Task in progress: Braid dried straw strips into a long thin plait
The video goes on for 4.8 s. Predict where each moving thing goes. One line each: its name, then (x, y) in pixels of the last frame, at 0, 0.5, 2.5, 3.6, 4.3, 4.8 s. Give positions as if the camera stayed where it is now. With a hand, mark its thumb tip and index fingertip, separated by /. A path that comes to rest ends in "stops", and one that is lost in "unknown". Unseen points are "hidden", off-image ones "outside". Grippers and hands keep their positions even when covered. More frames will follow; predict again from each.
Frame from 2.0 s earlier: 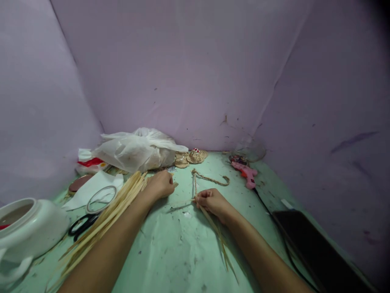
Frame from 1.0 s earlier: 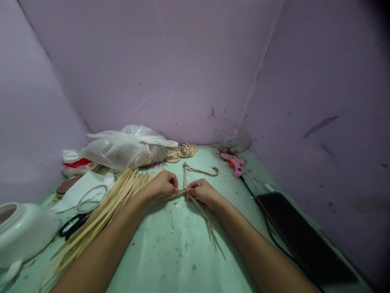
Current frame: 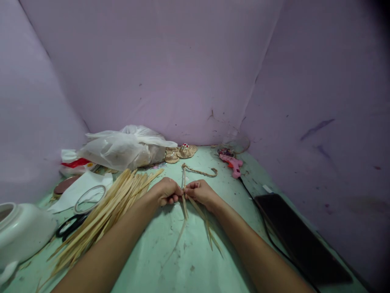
left hand: (180, 194)/(183, 195) (182, 195)/(183, 194) (182, 195)/(181, 196) (176, 198)/(183, 198) (187, 201)/(187, 191) unknown
right hand: (185, 192)/(186, 196) (185, 191)/(187, 196) (179, 210)/(175, 212) (184, 193)/(184, 199) (184, 194)/(182, 196) (182, 191)/(183, 194)

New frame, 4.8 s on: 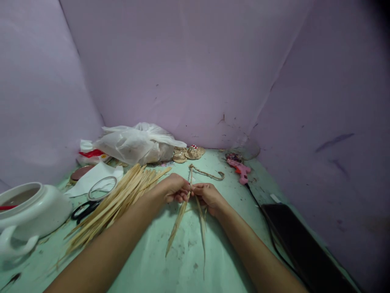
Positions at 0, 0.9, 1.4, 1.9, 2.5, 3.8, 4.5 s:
right hand: (190, 189)/(190, 193) (196, 201)/(195, 200) unknown

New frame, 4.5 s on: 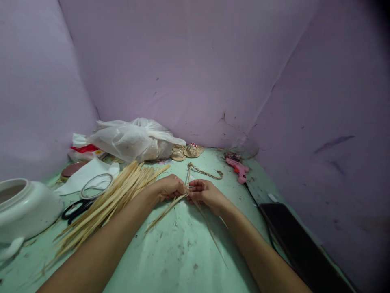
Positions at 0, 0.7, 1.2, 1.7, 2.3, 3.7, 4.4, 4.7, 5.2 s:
left hand: (187, 194)/(184, 194) (184, 193)/(178, 192) (179, 194)/(178, 199) (191, 200)/(190, 201) (186, 197)/(187, 199) (188, 198)/(185, 198) (189, 194)/(186, 195) (189, 195)/(188, 198) (184, 197)/(181, 201)
right hand: (188, 197)/(190, 187) (188, 193)/(190, 194) (188, 193)/(188, 195) (192, 195)/(191, 194) (190, 196)/(191, 196) (186, 213)/(183, 211) (189, 195)/(185, 195) (190, 193)/(189, 199) (188, 195)/(189, 200)

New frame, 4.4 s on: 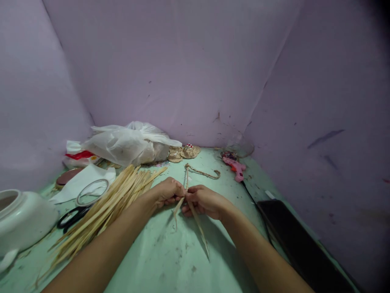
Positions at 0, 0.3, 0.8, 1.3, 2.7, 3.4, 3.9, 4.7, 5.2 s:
left hand: (186, 195)/(183, 197) (186, 197)/(185, 200) (181, 199)/(179, 203) (192, 199)/(186, 203) (180, 228)/(177, 234) (178, 191)/(178, 189) (186, 200)/(184, 204) stops
right hand: (186, 197)/(182, 197) (187, 195)/(186, 201) (185, 197)/(186, 202) (188, 197)/(187, 195) (184, 195)/(182, 194) (184, 195)/(184, 197) (192, 203)/(190, 205) (187, 207)/(187, 208) (185, 199)/(187, 204)

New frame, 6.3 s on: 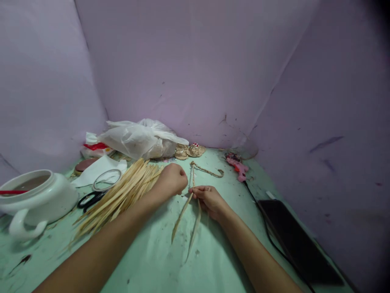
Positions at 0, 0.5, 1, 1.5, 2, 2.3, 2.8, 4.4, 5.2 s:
left hand: (189, 183)/(189, 185) (194, 196)/(194, 200) (191, 196)/(191, 198) (192, 197)/(192, 195) (192, 194)/(189, 194) (191, 199)/(190, 200) (198, 208)/(197, 202) (190, 200)/(190, 199) (188, 200)/(187, 203)
right hand: (192, 192)/(191, 194) (195, 196)/(195, 201) (201, 200)/(197, 199) (192, 205)/(191, 206) (201, 185)/(199, 191) (194, 194)/(195, 199) (197, 198)/(193, 196) (192, 210)/(192, 209) (194, 199)/(194, 202)

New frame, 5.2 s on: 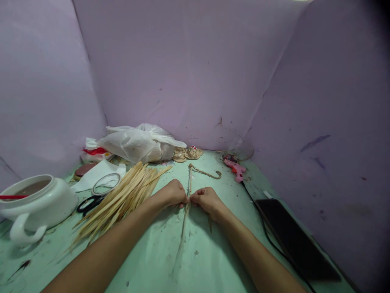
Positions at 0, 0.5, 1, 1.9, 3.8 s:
left hand: (186, 201)/(185, 204) (192, 208)/(192, 211) (191, 199)/(191, 202) (187, 203)/(188, 205) unknown
right hand: (192, 201)/(192, 204) (193, 200)/(192, 201) (189, 198)/(189, 201) (187, 215)/(185, 216) (191, 201)/(189, 202)

